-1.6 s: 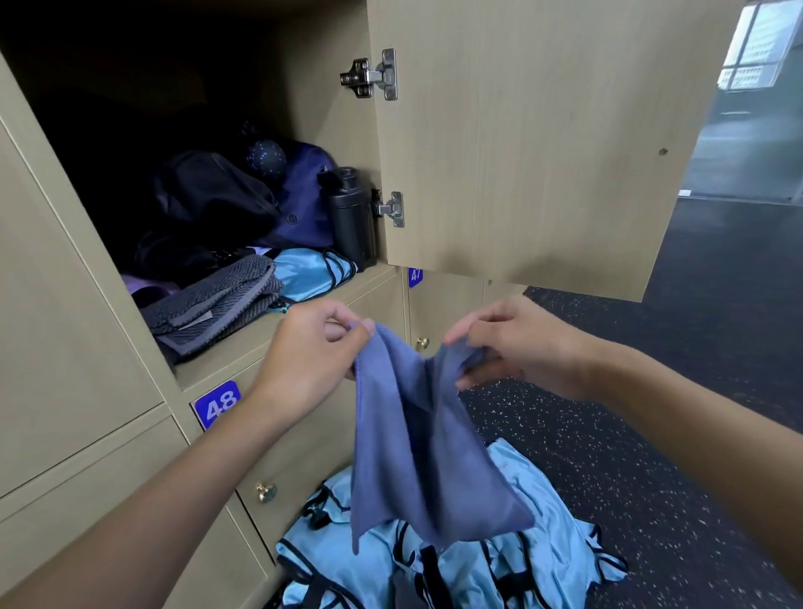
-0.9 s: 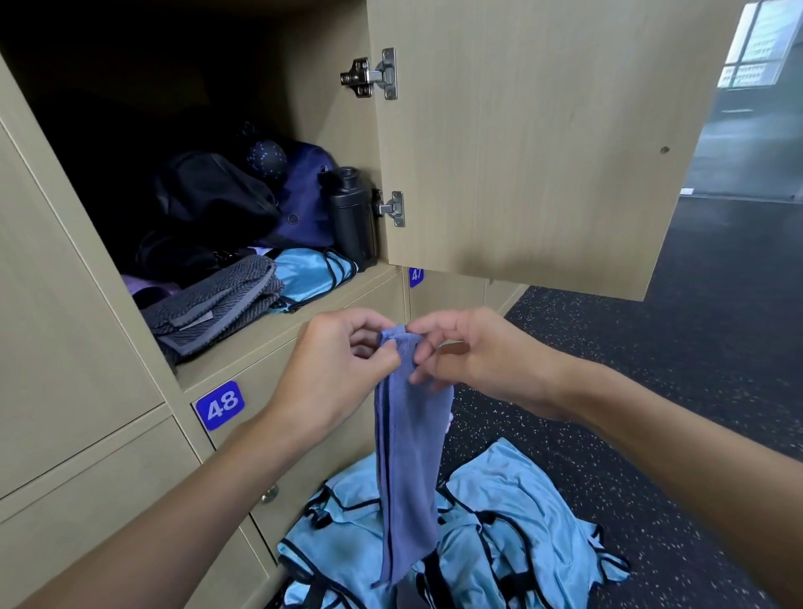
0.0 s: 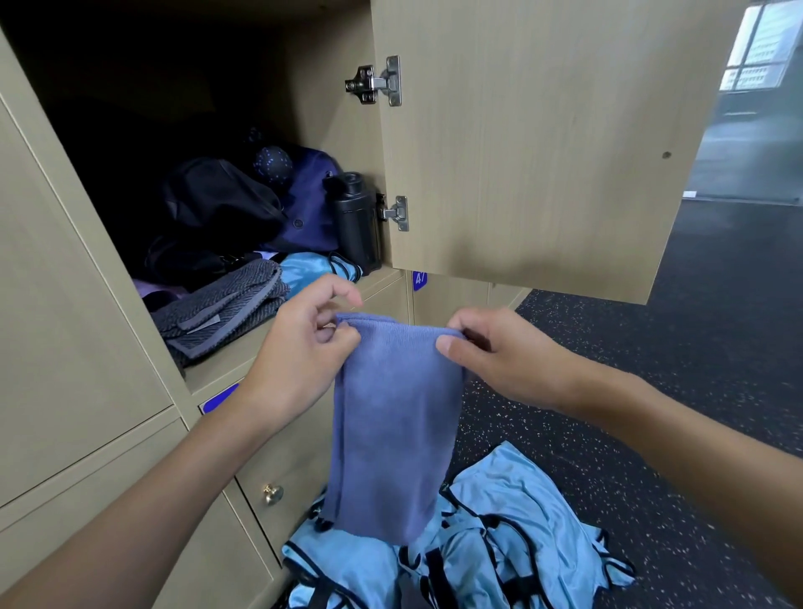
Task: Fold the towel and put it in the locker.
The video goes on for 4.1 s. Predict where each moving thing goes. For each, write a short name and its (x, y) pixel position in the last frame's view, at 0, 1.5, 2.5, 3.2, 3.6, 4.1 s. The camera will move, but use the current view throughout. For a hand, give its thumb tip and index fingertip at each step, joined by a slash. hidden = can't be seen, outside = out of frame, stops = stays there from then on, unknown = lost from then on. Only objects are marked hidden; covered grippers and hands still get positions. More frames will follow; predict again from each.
periwinkle blue towel: (394, 421) (446, 378) (389, 373) (401, 355) (368, 328) (257, 255)
left hand: (343, 333)/(365, 321) (393, 350)/(328, 281) (346, 279)/(337, 304) (385, 366)/(359, 291) (323, 332)/(315, 320) (233, 250)/(209, 225)
right hand: (437, 341)/(453, 359) (438, 316)/(467, 241) (421, 344)/(442, 270) (425, 368)/(421, 293) (388, 326)/(391, 300) (274, 237)/(284, 219)

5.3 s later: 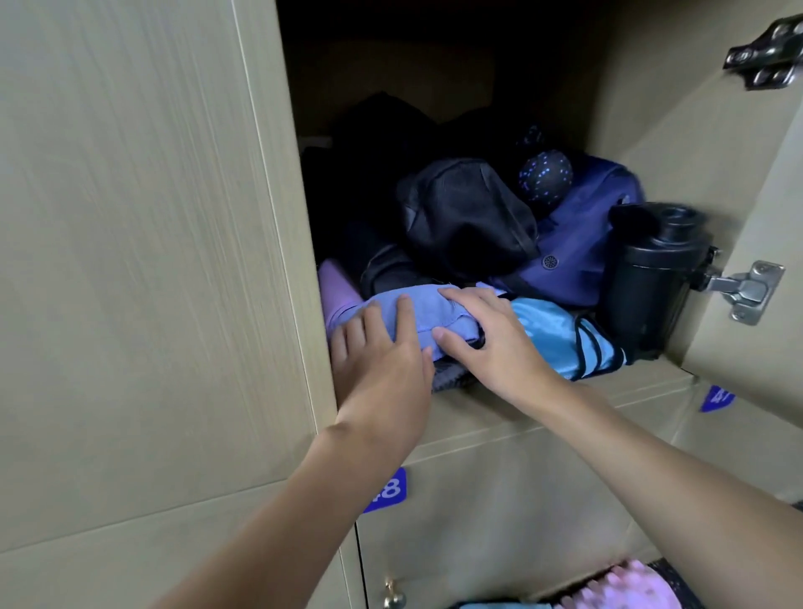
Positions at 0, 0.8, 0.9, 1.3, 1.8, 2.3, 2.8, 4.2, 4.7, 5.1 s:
periwinkle blue towel: (417, 316) (449, 306) (449, 298) (433, 300) (419, 304) (419, 306) (419, 308) (426, 302) (409, 311) (412, 313)
black shaker bottle: (650, 281) (650, 281) (650, 281) (650, 281) (650, 281) (650, 281) (650, 261) (631, 280) stops
left hand: (414, 352)/(387, 318) (430, 344)/(406, 297) (431, 347)/(406, 297) (444, 339)/(420, 277) (469, 358)/(448, 286) (468, 361)/(446, 293) (467, 358)/(449, 301) (469, 343)/(450, 285) (518, 399)/(500, 345) outside
right hand: (433, 331)/(436, 291) (456, 338)/(468, 276) (452, 328)/(461, 267) (449, 368)/(474, 284) (493, 379)/(500, 354) (505, 382)/(521, 337) (554, 318)/(585, 280) (531, 338)/(544, 295) (577, 421)/(584, 385) outside

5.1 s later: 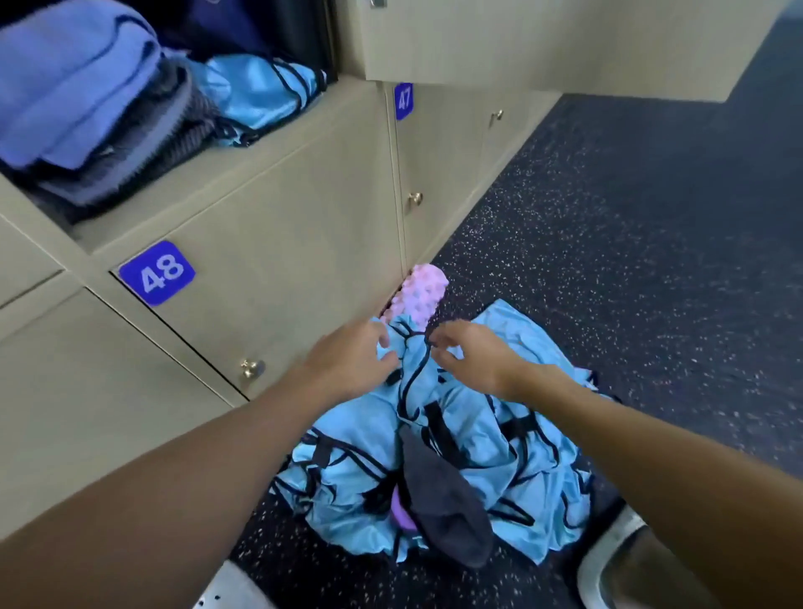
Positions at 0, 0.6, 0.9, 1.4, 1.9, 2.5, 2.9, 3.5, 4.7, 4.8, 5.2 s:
grey and purple towel with black trim: (439, 496) (451, 484) (455, 374) (336, 170) (283, 158) (409, 152) (412, 182) (433, 176) (432, 170) (463, 159) (491, 127)
left hand: (394, 350)/(386, 346) (421, 457)/(420, 419) (426, 336)/(429, 309) (327, 94)/(315, 96) (256, 97)/(202, 124) (310, 10)/(299, 27) (395, 57)/(373, 104) (388, 74)/(382, 82) (310, 32)/(226, 34) (372, 87)/(278, 45) (443, 101)/outside
right hand: (433, 349)/(433, 343) (437, 435)/(446, 443) (440, 291)/(439, 300) (438, 131)/(433, 129) (384, 86)/(391, 13) (432, 48)/outside (403, 75)/outside (411, 48)/(406, 68) (418, 93)/outside (407, 74)/outside (435, 72)/(462, 14)

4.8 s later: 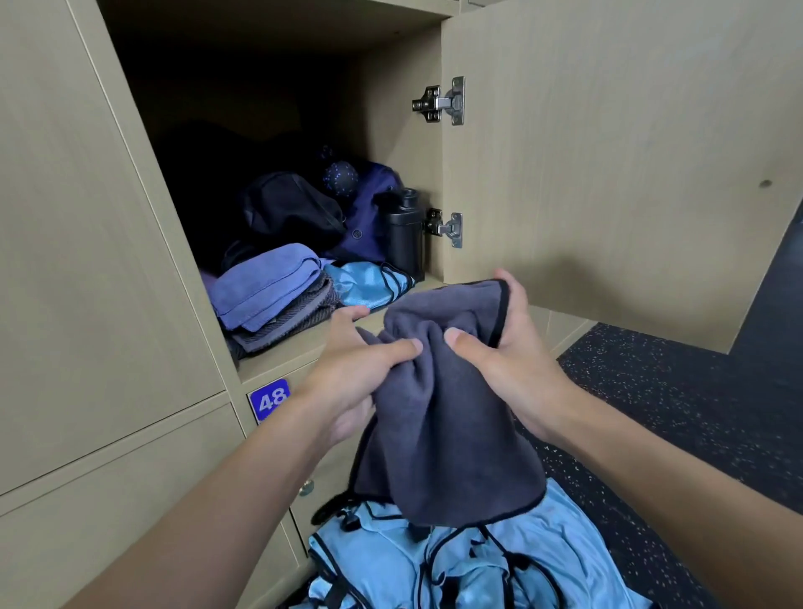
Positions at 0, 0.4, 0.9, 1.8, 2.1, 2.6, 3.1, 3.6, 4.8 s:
grey and purple towel with black trim: (445, 408) (466, 391) (432, 392) (412, 378) (428, 378) (443, 361) (444, 364) (448, 388) (428, 347)
left hand: (421, 338)/(379, 305) (457, 357)/(388, 281) (379, 341)/(363, 302) (326, 332)/(333, 296) (313, 322)/(319, 315) (335, 314)/(330, 306) (333, 328)/(330, 304) (343, 311)/(330, 337) (419, 352)/(365, 259)
right hand: (443, 334)/(481, 269) (465, 328)/(491, 294) (477, 339)/(498, 283) (504, 354)/(498, 319) (541, 329)/(532, 313) (565, 314)/(557, 315) (549, 319)/(555, 295) (542, 327)/(540, 317) (446, 330)/(463, 286)

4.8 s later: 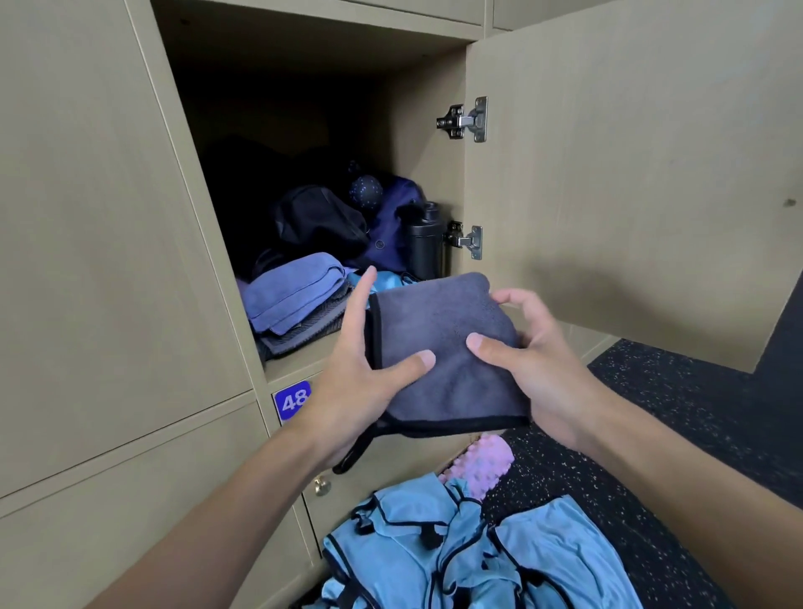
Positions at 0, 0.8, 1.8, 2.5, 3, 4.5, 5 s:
grey and purple towel with black trim: (445, 354) (420, 343) (300, 253) (291, 266) (290, 274) hidden (368, 495)
left hand: (436, 359)/(387, 270) (407, 360)/(386, 301) (296, 263)/(277, 256) (294, 278)/(276, 263) (291, 281)/(271, 265) unknown
right hand: (463, 338)/(480, 297) (449, 353)/(446, 328) (314, 234)/(314, 228) (304, 266)/(307, 253) (300, 271)/(306, 260) (469, 580)/(473, 567) (405, 473)/(415, 468)

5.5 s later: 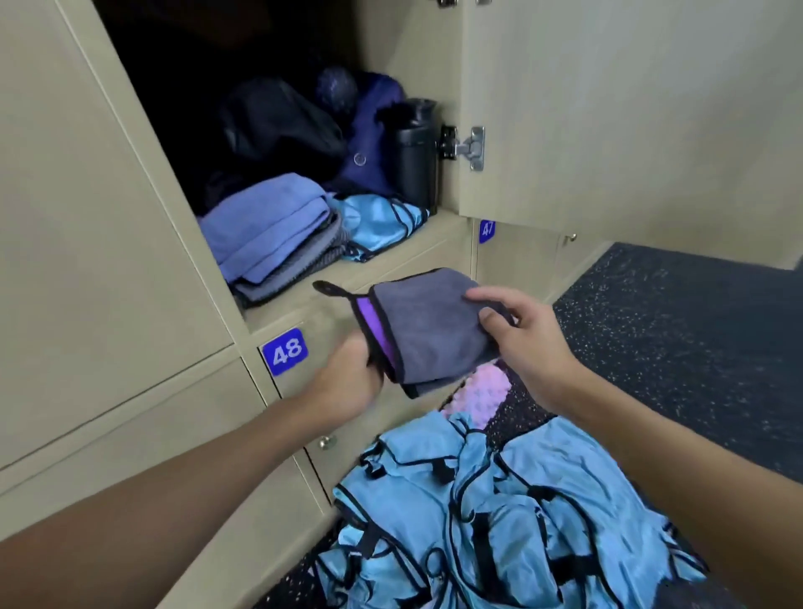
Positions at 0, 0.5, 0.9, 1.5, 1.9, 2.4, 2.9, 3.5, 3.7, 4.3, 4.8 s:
grey and purple towel with black trim: (429, 329) (455, 280) (413, 260) (287, 160) (262, 181) (253, 196) (260, 182) (254, 193) stops
light blue vest with black trim: (401, 480) (401, 480) (401, 480) (401, 480) (401, 480) (401, 480) (401, 480) (401, 480) (401, 480) (409, 486) (416, 472)
left hand: (379, 354)/(392, 334) (428, 283)/(396, 218) (377, 251)/(361, 221) (268, 160)/(251, 136) (271, 208)/(243, 204) (278, 211)/(226, 166) (278, 203)/(227, 155) (324, 235)/(304, 195) (380, 313)/(379, 294) (411, 474)/(409, 452) (428, 406)/(424, 412)
right hand: (483, 311)/(465, 294) (485, 299)/(482, 235) (449, 254)/(452, 241) (300, 136)/(309, 132) (283, 182)/(281, 146) (290, 213)/(278, 173) (299, 207)/(289, 138) (349, 242)/(349, 193) (390, 308)/(387, 266) (428, 484)/(427, 455) (449, 413)/(456, 426)

